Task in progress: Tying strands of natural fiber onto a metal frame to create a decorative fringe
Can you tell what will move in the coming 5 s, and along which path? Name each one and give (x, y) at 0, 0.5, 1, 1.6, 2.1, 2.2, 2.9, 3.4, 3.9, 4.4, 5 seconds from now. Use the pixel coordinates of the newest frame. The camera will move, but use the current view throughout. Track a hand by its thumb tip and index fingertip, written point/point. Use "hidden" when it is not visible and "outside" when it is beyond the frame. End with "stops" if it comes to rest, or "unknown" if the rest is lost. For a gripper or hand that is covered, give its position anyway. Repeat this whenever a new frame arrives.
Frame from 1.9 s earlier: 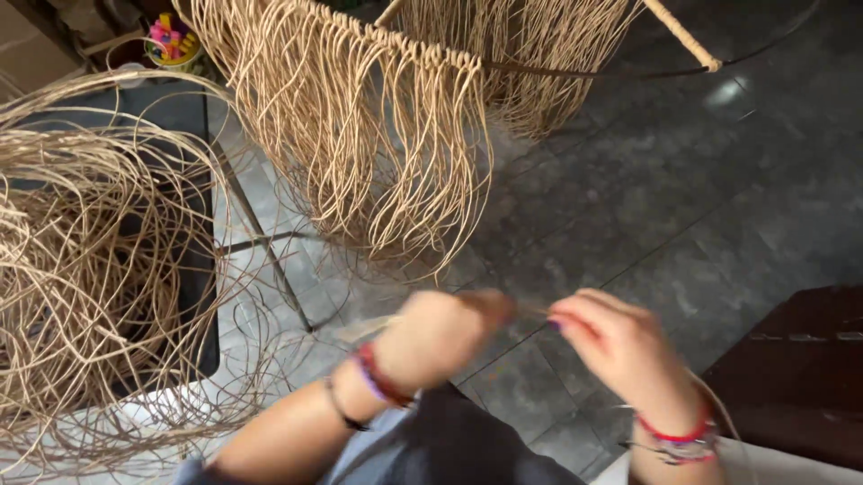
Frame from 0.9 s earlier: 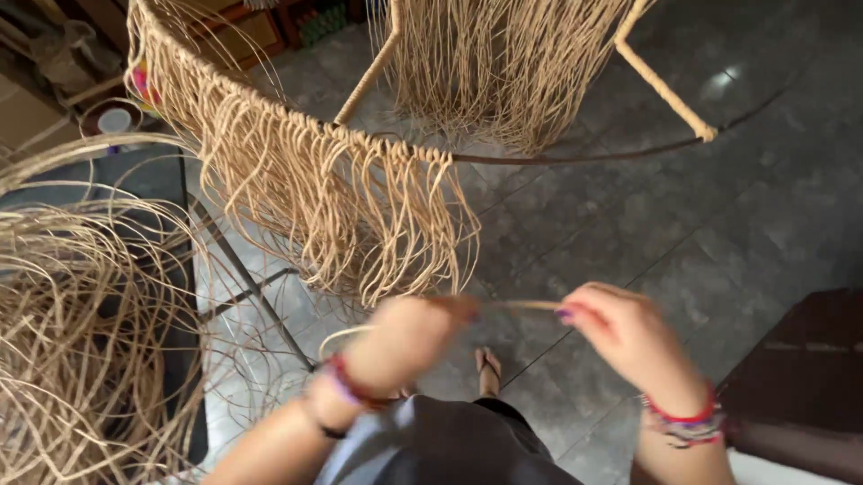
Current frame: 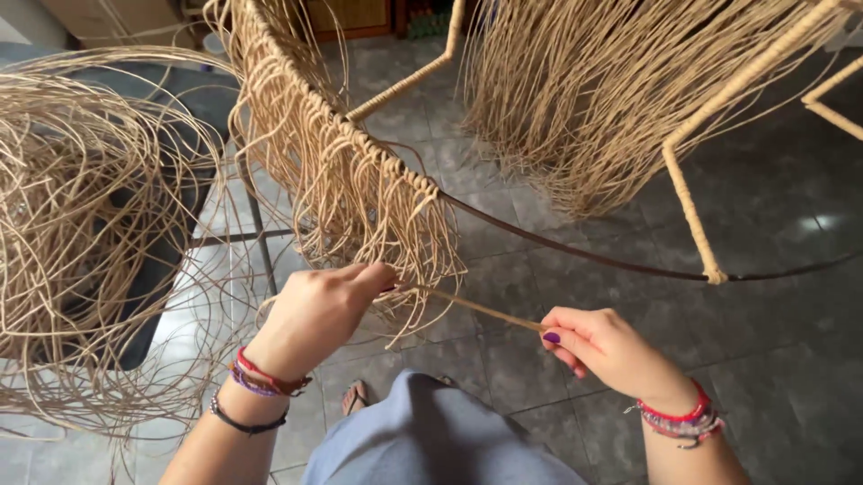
tan fiber strand: (485, 310) (463, 306) (462, 167) (480, 240) (482, 255) (476, 248) (458, 274) (451, 263) (449, 276) (438, 277) (424, 267)
left hand: (374, 288)/(383, 285) (361, 309)/(373, 292) (451, 288)/(472, 250) (470, 290)/(467, 304) (475, 227)/(465, 233) (477, 222)/(468, 208) (342, 197)/(325, 223) (309, 192)/(325, 181) (362, 228)/(364, 192) (390, 243)/(419, 227) (344, 229)/(376, 211)
right hand: (552, 333)/(550, 351) (562, 318)/(546, 314) (509, 205)/(492, 186) (492, 293)/(484, 282) (490, 285)/(492, 279) (492, 285)/(493, 270) (482, 277)/(473, 272) (469, 272)/(472, 259) (467, 265)/(468, 279) (456, 274)/(456, 274) (445, 262)/(438, 271)

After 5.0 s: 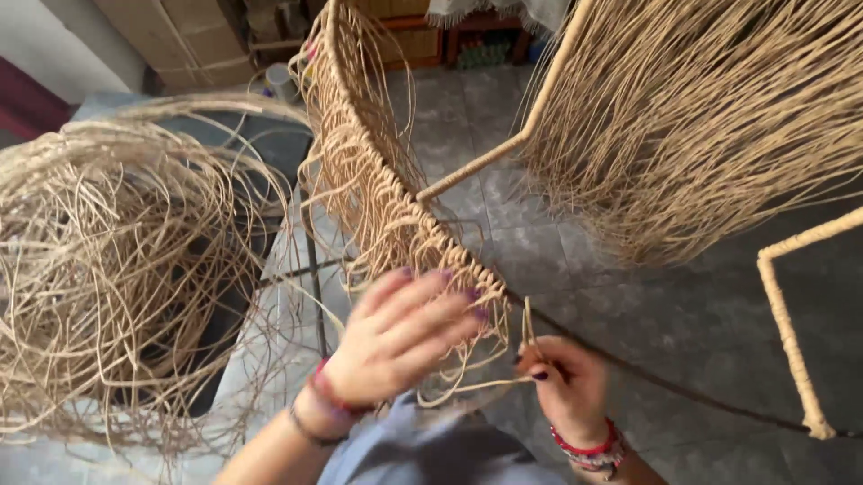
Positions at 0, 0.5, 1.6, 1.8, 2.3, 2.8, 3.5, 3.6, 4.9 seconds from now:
tan fiber strand: (519, 375) (499, 352) (457, 327) (425, 315) (441, 308) (500, 292) hidden hidden hidden
left hand: (452, 349)/(483, 329) (471, 260)/(472, 317) (386, 358)/(397, 398) (368, 326)/(380, 372) (449, 367)/(466, 370) (477, 373)/(491, 311) (132, 424)/(129, 386) (71, 418)/(67, 378) outside/(14, 233)
right hand: (538, 366)/(525, 368) (527, 367)/(533, 357) (469, 371)/(464, 356) (469, 369)/(480, 358) (509, 323)/(515, 315) (547, 320)/(546, 285) (177, 424)/(144, 402) (126, 404)/(81, 382) (112, 260)/(95, 241)

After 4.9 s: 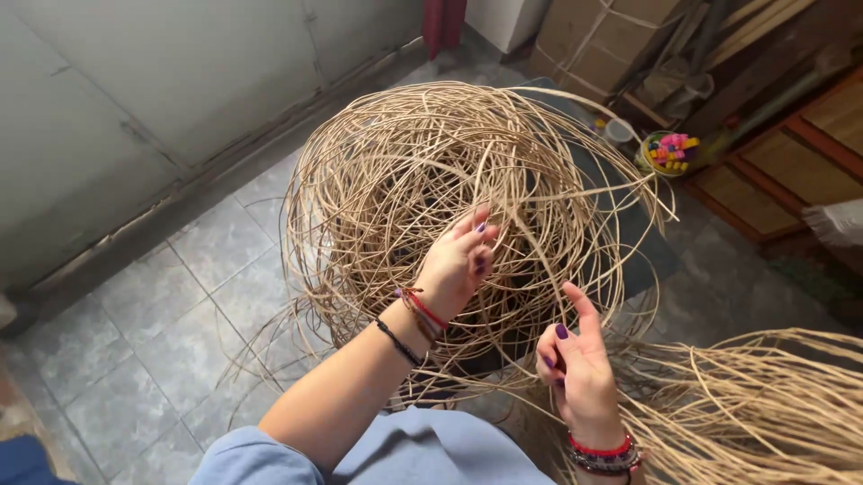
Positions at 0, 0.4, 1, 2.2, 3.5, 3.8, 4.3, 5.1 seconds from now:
tan fiber strand: (539, 256) (530, 294) (534, 286) (503, 265) (535, 292) (563, 340) (567, 367) (508, 447)
left hand: (489, 232)/(491, 212) (460, 214)/(472, 212) (453, 205)/(472, 200) (467, 217)/(501, 219) (484, 247)/(502, 251) (545, 288)/(557, 320) (527, 287)/(522, 330) (498, 335)/(498, 364)
right hand: (557, 328)/(554, 294) (565, 343)/(547, 354) (560, 362)/(562, 353) (514, 275)/(501, 282) (565, 347)/(549, 345) (568, 367)/(562, 357) (575, 437)/(561, 426) outside

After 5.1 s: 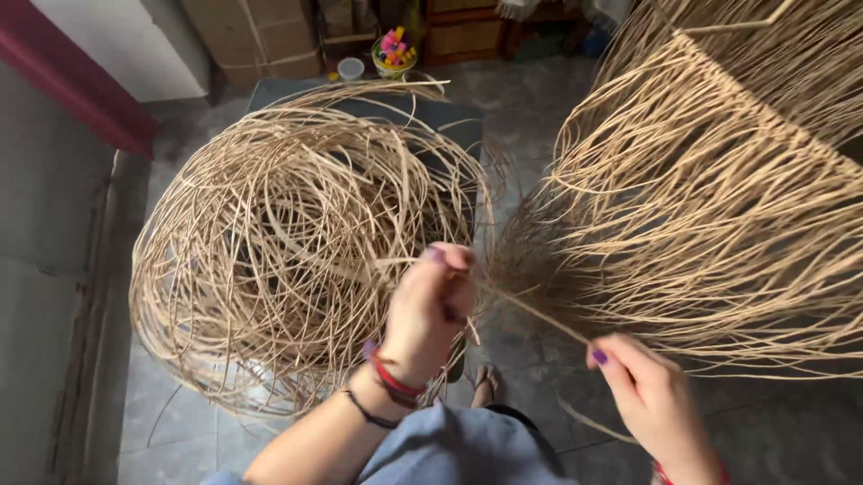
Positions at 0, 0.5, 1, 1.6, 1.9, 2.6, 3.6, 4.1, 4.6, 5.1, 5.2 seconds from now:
tan fiber strand: (533, 311) (572, 332) (608, 368) (768, 421) (815, 480) outside outside outside outside outside outside
left hand: (452, 260)/(472, 276) (514, 282)/(535, 310) (603, 329)/(620, 362) (720, 365)/(756, 360) (848, 415)/outside outside (788, 394)/(786, 393) outside outside outside outside
right hand: (598, 354)/(585, 360) (617, 387)/(602, 387) (624, 403)/(610, 390) (765, 477)/(736, 479) outside outside outside outside outside outside outside

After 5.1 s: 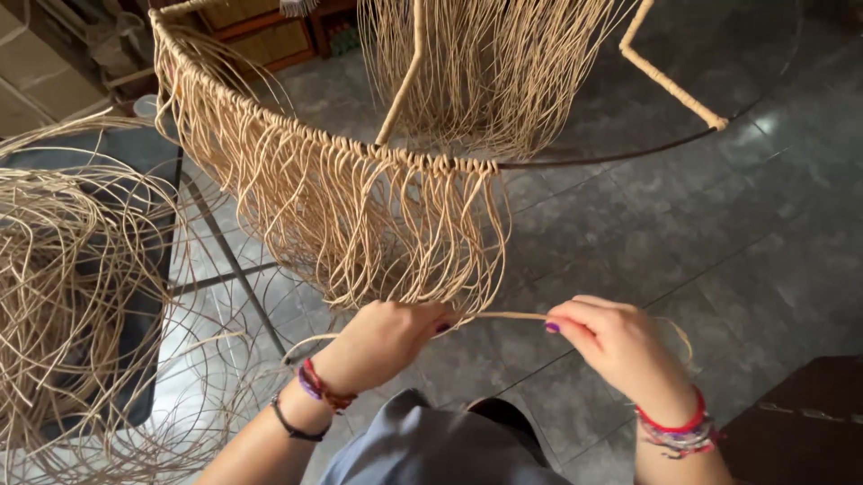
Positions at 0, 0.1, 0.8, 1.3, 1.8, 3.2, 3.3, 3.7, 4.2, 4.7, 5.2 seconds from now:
tan fiber strand: (506, 315) (509, 316) (535, 261) (575, 220) (521, 189) (558, 207) (555, 206) (558, 206) (554, 219) (558, 227) (542, 232)
left hand: (450, 332)/(454, 325) (488, 346)/(474, 332) (480, 272)/(479, 273) (513, 269)/(518, 238) (538, 225)/(510, 184) (556, 244)/(563, 214) (551, 237)/(539, 227) (521, 200)/(539, 166) (494, 211)/(508, 185) (410, 217)/(432, 189) (359, 269)/(354, 220)
right hand: (551, 324)/(546, 327) (530, 322)/(532, 326) (588, 256)/(585, 265) (636, 189)/(602, 189) (542, 172)/(532, 169) (565, 228)/(558, 243) (570, 223)/(562, 241) (559, 227)/(553, 240) (566, 219)/(555, 235) (567, 217)/(556, 230) (558, 218)/(536, 237)

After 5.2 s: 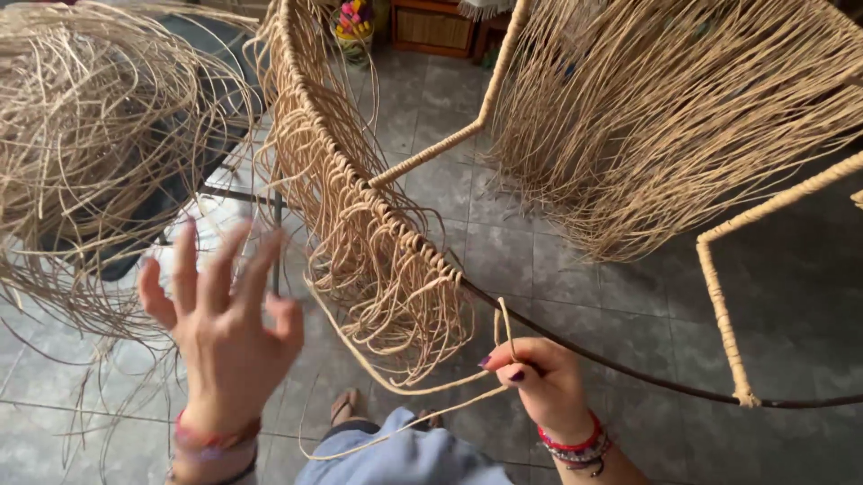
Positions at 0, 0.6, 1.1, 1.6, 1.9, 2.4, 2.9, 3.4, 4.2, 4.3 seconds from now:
tan fiber strand: (496, 366) (457, 354) (452, 307) (449, 319) (408, 304) (399, 295) (458, 326) hidden hidden hidden
left hand: (280, 293)/(301, 247) (434, 269)/(438, 321) (399, 154)/(393, 218) (360, 343)/(395, 367) (343, 313)/(351, 356) (388, 329)/(396, 339) (451, 317)/(491, 290) (253, 298)/(257, 260) (39, 223)/(40, 190) (39, 216)/(44, 187)
right hand: (513, 367)/(490, 365) (482, 360)/(491, 341) (458, 351)/(443, 342) (459, 360)/(447, 347) (447, 356)/(448, 333) (458, 286)/(482, 304) (501, 255)/(528, 273) (315, 337)/(300, 305) (139, 220)/(126, 196) (135, 214)/(126, 193)

